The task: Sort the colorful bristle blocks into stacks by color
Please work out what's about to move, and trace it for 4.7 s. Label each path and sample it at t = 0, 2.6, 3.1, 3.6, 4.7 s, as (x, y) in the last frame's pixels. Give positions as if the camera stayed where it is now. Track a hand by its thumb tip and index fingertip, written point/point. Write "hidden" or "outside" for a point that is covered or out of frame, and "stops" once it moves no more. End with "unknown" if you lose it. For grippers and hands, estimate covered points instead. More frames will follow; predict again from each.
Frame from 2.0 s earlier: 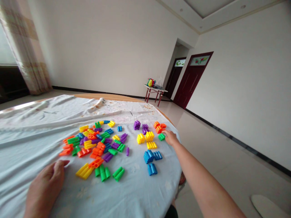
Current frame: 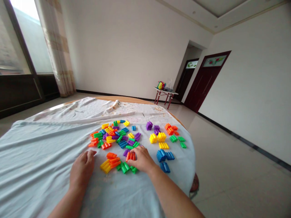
orange three-tube block: (131, 156) (181, 135) (176, 133) stops
orange three-tube block: (112, 156) (112, 156) (112, 156) (112, 156) (132, 155)
orange three-tube block: (115, 162) (115, 162) (115, 162) (115, 162) (123, 160)
right hand: (128, 162)/(130, 154) (178, 135)/(180, 132) (174, 127)/(176, 126) (173, 120)/(172, 118) (127, 160)/(127, 156)

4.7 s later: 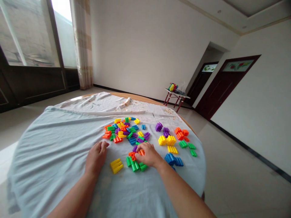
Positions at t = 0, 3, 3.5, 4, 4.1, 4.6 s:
orange three-tube block: (133, 156) (182, 132) (181, 134) stops
right hand: (136, 156)/(136, 153) (184, 122)/(183, 117) unknown

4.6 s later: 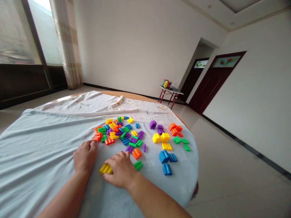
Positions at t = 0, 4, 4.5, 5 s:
yellow three-tube block: (106, 170) (168, 136) stops

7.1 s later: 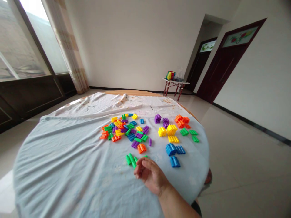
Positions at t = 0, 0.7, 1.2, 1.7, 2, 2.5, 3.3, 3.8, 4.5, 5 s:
yellow tube block: (120, 133) (120, 133) (120, 133) (120, 133) (120, 133) (124, 137) (133, 145) stops
right hand: (144, 162)/(139, 164) (143, 164)/(138, 165) (142, 163)/(138, 164) (141, 162)/(138, 164) (124, 138)/(123, 137) (99, 137)/(103, 130) (137, 142)/(134, 138) (135, 137)/(131, 132) (130, 139)/(131, 142) (132, 136)/(136, 140)

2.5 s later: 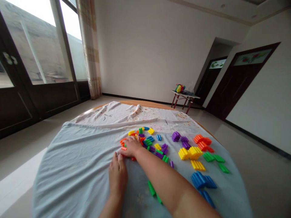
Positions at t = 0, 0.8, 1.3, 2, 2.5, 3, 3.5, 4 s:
blue three-tube block: (158, 158) (158, 158) (158, 158) (158, 158) (158, 158) (167, 174) (206, 180) (219, 200)
yellow tube block: (145, 155) (156, 166) stops
left hand: (120, 158)/(120, 153) (123, 157)/(124, 153) (124, 157)/(126, 155) (122, 159)/(126, 160) (123, 157)/(127, 157) stops
right hand: (119, 152)/(122, 143) (161, 164)/(157, 158) (158, 157)/(153, 151) (158, 161)/(157, 164) (157, 157)/(160, 161) (162, 179)/(160, 167) (195, 185)/(190, 168) (212, 204)/(205, 190)

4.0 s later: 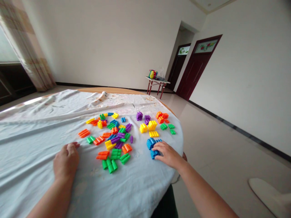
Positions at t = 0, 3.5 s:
left hand: (72, 145)/(79, 145) (78, 144)/(97, 154)
right hand: (156, 159)/(152, 151) (118, 158)/(115, 150)

